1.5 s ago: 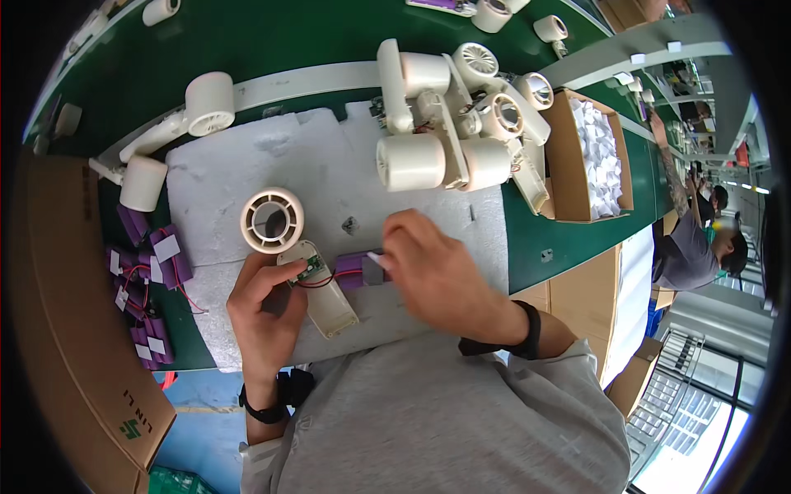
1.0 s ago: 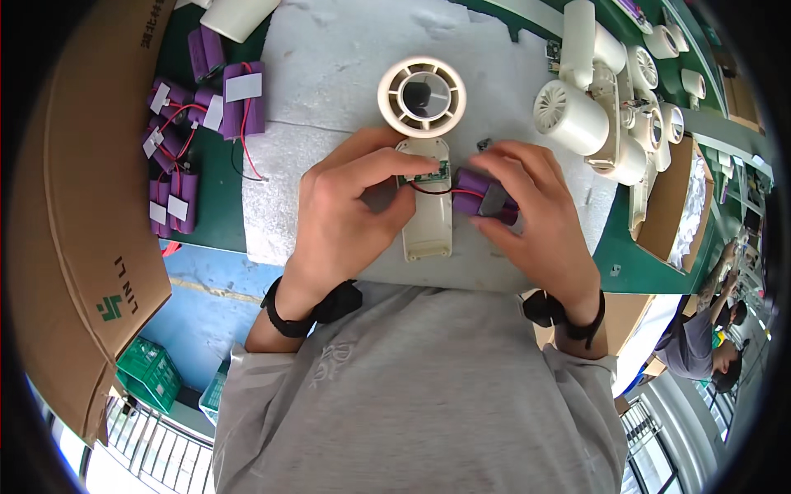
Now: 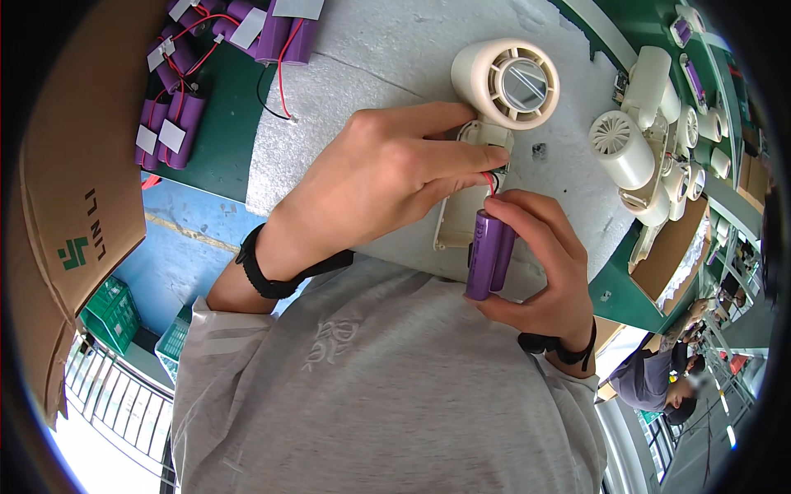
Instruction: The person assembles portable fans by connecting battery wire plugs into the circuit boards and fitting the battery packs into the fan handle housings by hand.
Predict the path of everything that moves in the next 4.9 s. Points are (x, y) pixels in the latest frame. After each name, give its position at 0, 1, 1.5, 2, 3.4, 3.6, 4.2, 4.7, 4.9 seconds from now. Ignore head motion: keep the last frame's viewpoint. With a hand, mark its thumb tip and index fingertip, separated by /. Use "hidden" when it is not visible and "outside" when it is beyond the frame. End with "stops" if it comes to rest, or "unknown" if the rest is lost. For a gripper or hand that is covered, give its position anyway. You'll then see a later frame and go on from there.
white handheld fan housing: (492, 133) (502, 137) (501, 137) (464, 142) outside stops
purple battery pack: (491, 254) (473, 225) (473, 215) (453, 213) outside stops
purple battery pack: (289, 28) (289, 28) (289, 28) (289, 28) (314, 31) (336, 22) (446, 165) (527, 226) (506, 225)
small green circuit board: hidden hidden hidden hidden hidden hidden hidden (451, 156) (448, 177)
white adhesive backing paper: (298, 7) (298, 7) (298, 7) (298, 7) (333, 25) (343, 18) (498, 174) hidden hidden
left hand: (470, 179)/(495, 153) (467, 181)/(493, 156) (449, 203)/(493, 152) (449, 205)/(485, 153) (323, 76)/(326, 18) (334, 77)/(325, 22) (440, 212)/(408, 113) (432, 180)/(454, 133) (433, 200)/(457, 162)
right hand: (481, 284)/(487, 207) (474, 255)/(486, 213) (462, 250)/(488, 187) (450, 244)/(466, 184) unknown

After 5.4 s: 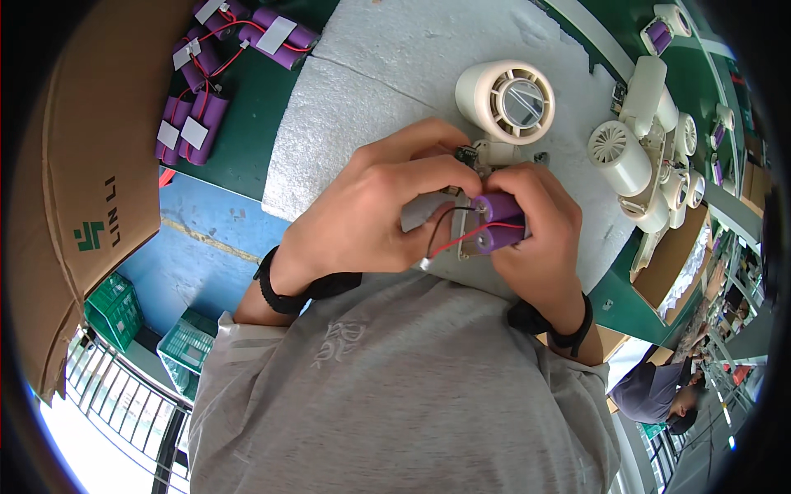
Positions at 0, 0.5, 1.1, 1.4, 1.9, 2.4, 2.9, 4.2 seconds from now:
purple battery pack: (499, 222) (541, 221) (538, 225) (549, 215) (546, 216) (537, 212) (532, 202) (531, 196)
small green circuit board: (465, 158) (445, 179) (445, 171) (439, 169) (451, 169) (466, 154) (494, 164) (501, 165)
left hand: (439, 200)/(468, 187) (454, 204)/(470, 184) (469, 205)/(463, 177) (472, 196)/(462, 174) (445, 197)/(478, 159) (449, 185)/(473, 143) (444, 175)/(484, 143) (446, 177)/(478, 162)
right hand: (478, 209)/(490, 188) (507, 199)/(507, 207) (478, 224)/(493, 200) (486, 198)/(493, 181) (489, 193)/(487, 174) (483, 187)/(484, 176) (483, 178)/(505, 134) (488, 181)/(499, 137)

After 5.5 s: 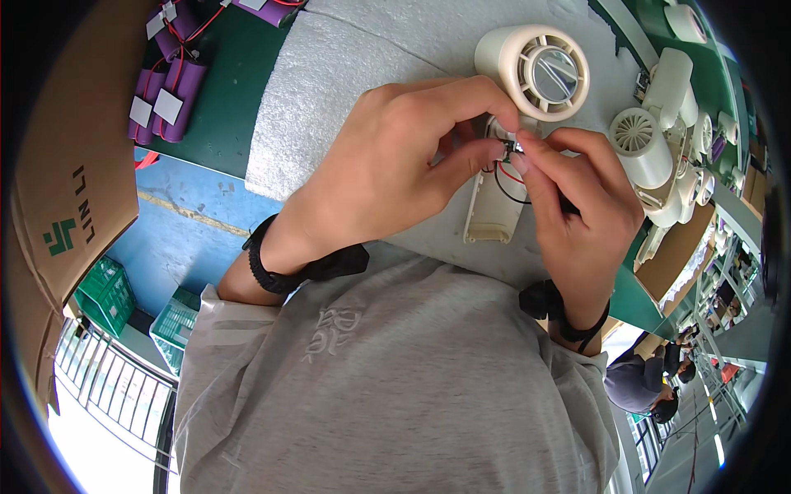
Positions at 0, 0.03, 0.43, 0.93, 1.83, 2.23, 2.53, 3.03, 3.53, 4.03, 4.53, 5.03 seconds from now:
white handheld fan housing: (518, 119) (518, 119) (518, 120) (524, 131) (519, 127) (513, 126) (520, 129) (550, 120) (539, 108) (535, 112) (536, 110) (532, 105)
purple battery pack: (567, 200) (568, 201) (557, 213) (555, 194) (538, 181) (537, 177) (535, 181) (547, 185) (533, 247) (540, 256) (501, 220) (498, 199)
small green circuit board: (510, 147) (511, 148) (520, 147) (507, 155) (496, 141) (479, 134) (475, 135) (494, 132) (504, 137) (518, 143) (519, 148) (518, 151)
white adhesive backing paper: hidden hidden hidden (557, 200) (539, 180) (537, 175) hidden hidden hidden hidden hidden hidden
left hand: (475, 162)/(507, 128) (476, 160)/(508, 128) (467, 150)/(518, 143) (472, 169)/(511, 150) (459, 154)/(492, 137) (445, 148)/(479, 127) (440, 147)/(477, 127) (464, 147)/(500, 126) (461, 150)/(505, 127) (484, 162)/(519, 135) stops
right hand: (522, 161)/(527, 143) (522, 162)/(528, 143) (514, 220)/(539, 134) (551, 204)/(567, 187) (532, 212)/(543, 197) (525, 210)/(539, 198) (531, 205)/(546, 197) (627, 254)/(659, 222) (529, 288)/(513, 161) (515, 292)/(526, 199) (483, 258)/(497, 198) (476, 234)/(494, 191)

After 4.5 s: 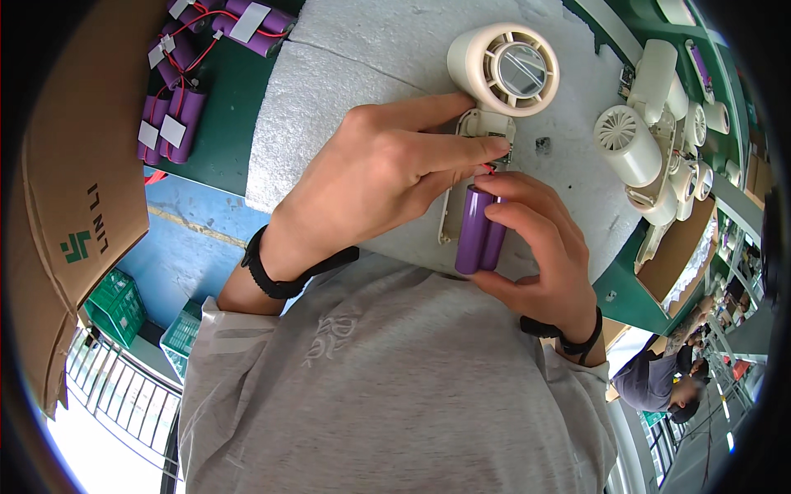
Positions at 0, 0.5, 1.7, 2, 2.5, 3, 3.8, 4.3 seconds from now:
white handheld fan housing: (493, 121) (494, 120) (503, 111) (508, 113) (702, 41) stops
purple battery pack: (481, 228) (475, 210) (478, 194) (474, 202) (693, 43) stops
purple battery pack: (253, 23) (253, 23) (253, 23) (253, 23) (253, 23) (253, 23) (230, 39) (308, 91)
left hand: (469, 167)/(497, 145) (469, 169)/(494, 145) (455, 188)/(491, 135) (457, 194)/(497, 135) (465, 155)/(501, 92) (356, 65)/outside (263, 52)/(242, 42) (357, 146)/(299, 86)
right hand: (474, 266)/(479, 207) (466, 243)/(478, 200) (465, 227)/(477, 153) (456, 230)/(483, 161) unknown

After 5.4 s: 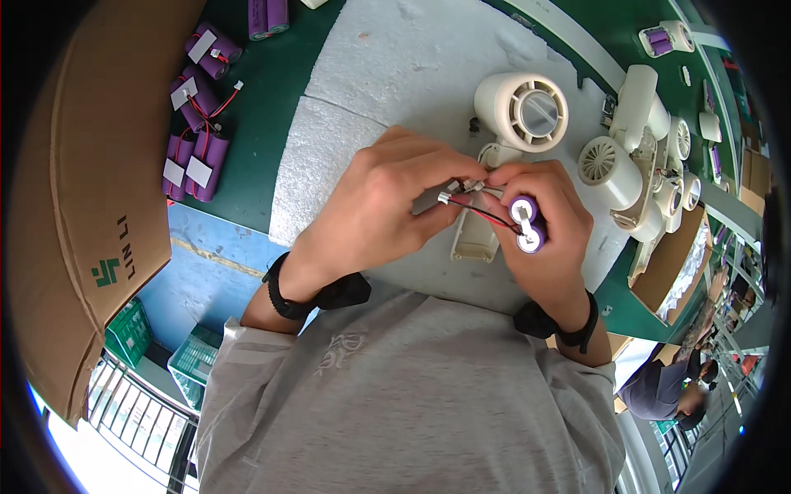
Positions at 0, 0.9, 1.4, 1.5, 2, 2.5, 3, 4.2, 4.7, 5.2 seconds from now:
purple battery pack: (526, 224) (572, 219) (549, 233) (546, 234) (545, 225) (544, 227) (546, 229) (539, 216) (509, 222) (546, 213)
small green circuit board: (465, 186) (459, 187) (456, 191) (457, 189) (466, 185) (473, 182) (474, 174) (503, 182) (473, 185) (495, 182)
left hand: (443, 201)/(475, 173) (451, 203)/(473, 187) (463, 221)/(473, 196) (468, 221)/(477, 193) (455, 217)/(491, 175) (460, 209)/(484, 177) (464, 203)/(474, 165) (458, 198)/(487, 170) (443, 201)/(467, 184) (475, 206)/(500, 160)
right hand: (486, 198)/(507, 194) (532, 209)/(548, 202) (492, 216)/(496, 195) (489, 214)/(490, 189) (493, 218)/(491, 194) (493, 217)/(489, 193) (497, 210)/(495, 189) (498, 205)/(518, 164) (469, 202)/(482, 172) (503, 193)/(508, 170)

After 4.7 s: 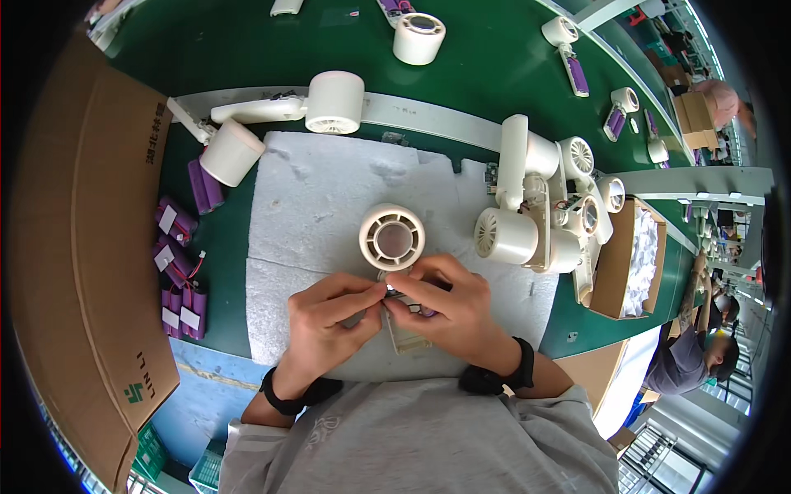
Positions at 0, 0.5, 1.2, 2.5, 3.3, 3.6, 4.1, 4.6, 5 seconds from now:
purple battery pack: (424, 308) (451, 291) (447, 309) (455, 312) (448, 290) (446, 290) (438, 286) (459, 291) (458, 299)
small green circuit board: (389, 288) (405, 280) (402, 283) (415, 285) (410, 280) (406, 278) (399, 278) (408, 280) (409, 280)
white adhesive backing paper: hidden hidden hidden hidden (460, 286) (458, 290) (569, 282) (660, 271) hidden
left hand: (372, 305)/(382, 289) (398, 302)/(401, 263) (386, 297)/(402, 267) (386, 296)/(416, 277) (389, 296)/(408, 274) (381, 297)/(402, 274) (380, 295)/(396, 269) (387, 297)/(404, 272) (392, 297)/(409, 273)
right hand: (393, 300)/(390, 277) (416, 285)/(411, 268) (420, 287)/(411, 273) (432, 321)/(432, 294) (461, 305)/(465, 300) (456, 305)/(461, 299) (449, 297)/(456, 291) (642, 275)/(646, 265) (462, 312)/(446, 271)

